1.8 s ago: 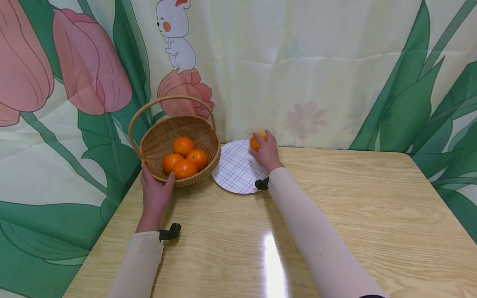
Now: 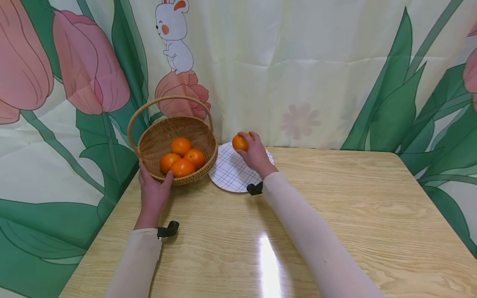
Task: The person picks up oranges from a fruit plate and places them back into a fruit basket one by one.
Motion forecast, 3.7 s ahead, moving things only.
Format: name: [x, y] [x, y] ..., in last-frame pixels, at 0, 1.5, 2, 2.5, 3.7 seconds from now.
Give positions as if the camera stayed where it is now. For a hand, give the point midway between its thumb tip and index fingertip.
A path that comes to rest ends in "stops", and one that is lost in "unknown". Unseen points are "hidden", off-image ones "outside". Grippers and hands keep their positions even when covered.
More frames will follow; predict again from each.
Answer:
orange: [241, 143] [222, 141] [214, 142] [205, 145] [200, 159]
right hand: [240, 142] [222, 142] [212, 143] [204, 146] [202, 154]

